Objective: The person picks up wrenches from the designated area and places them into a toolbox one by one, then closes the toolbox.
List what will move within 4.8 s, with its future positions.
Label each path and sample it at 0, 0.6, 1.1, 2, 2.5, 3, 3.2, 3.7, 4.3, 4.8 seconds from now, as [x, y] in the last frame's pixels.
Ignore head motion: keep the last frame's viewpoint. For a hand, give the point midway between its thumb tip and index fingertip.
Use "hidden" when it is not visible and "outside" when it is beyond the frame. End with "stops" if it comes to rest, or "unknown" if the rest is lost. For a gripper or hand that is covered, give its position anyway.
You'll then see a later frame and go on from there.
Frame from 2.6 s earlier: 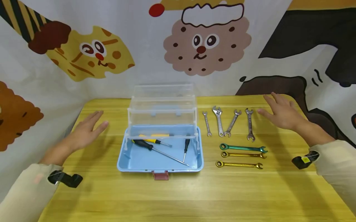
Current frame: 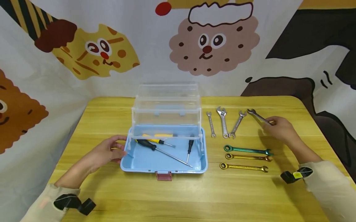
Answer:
large silver open-end wrench: [261, 118] [263, 118] [263, 111] [245, 92] [223, 85] [201, 81] [192, 82] [173, 85] [166, 87] [165, 86]
right hand: [266, 123] [267, 119] [269, 112] [250, 93] [228, 87] [206, 82] [197, 82] [178, 84] [171, 86] [177, 83]

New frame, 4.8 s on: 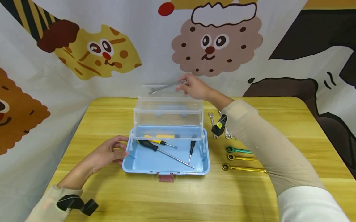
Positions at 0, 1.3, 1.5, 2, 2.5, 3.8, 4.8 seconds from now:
medium silver open-end wrench: [239, 128] [239, 128] [239, 128] [239, 128] [239, 128] [243, 125] [252, 125]
right hand: [179, 84] [187, 86] [192, 85] [207, 91] [225, 103] [241, 134] [253, 133]

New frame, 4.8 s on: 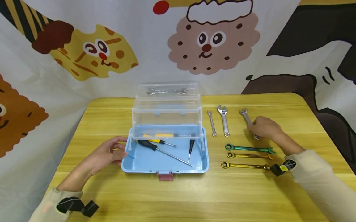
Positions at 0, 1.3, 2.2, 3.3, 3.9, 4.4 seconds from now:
medium silver open-end wrench: [249, 123] [258, 114] [252, 101] [227, 86] [209, 85] [193, 86]
right hand: [252, 131] [262, 116] [257, 103] [231, 87] [213, 86] [197, 86]

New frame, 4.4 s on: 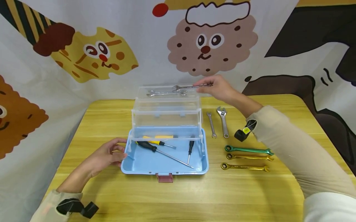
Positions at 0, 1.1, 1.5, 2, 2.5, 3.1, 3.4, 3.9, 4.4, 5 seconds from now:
medium silver open-end wrench: [192, 87] [179, 88] [179, 90] [174, 93] [174, 95] stops
right hand: [196, 88] [189, 86] [191, 89] [190, 94] [191, 94] [194, 91] [199, 96] [213, 102] [221, 118] [233, 128]

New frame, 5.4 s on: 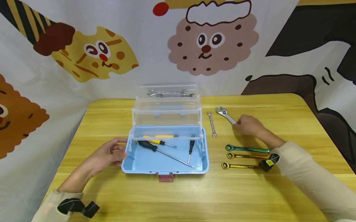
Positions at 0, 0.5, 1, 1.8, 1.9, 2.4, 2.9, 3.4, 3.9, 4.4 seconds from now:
silver adjustable wrench: [229, 118] [232, 112] [235, 113] [234, 98] [233, 97] [223, 93] [203, 95] [187, 94] [173, 99] [167, 103]
right hand: [237, 130] [237, 115] [238, 114] [237, 100] [236, 99] [227, 95] [206, 96] [190, 95] [176, 100] [173, 103]

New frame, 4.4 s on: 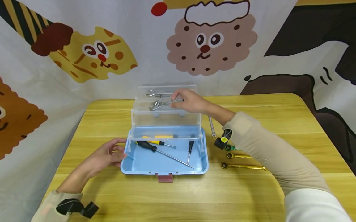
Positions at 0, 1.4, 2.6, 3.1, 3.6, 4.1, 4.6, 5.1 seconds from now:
small silver open-end wrench: [211, 125] [211, 125] [211, 125] [212, 124] [215, 119] [216, 119] [218, 116] [221, 113]
right hand: [172, 104] [177, 104] [210, 119] [214, 127] [223, 125] [224, 125] [222, 118] [223, 114]

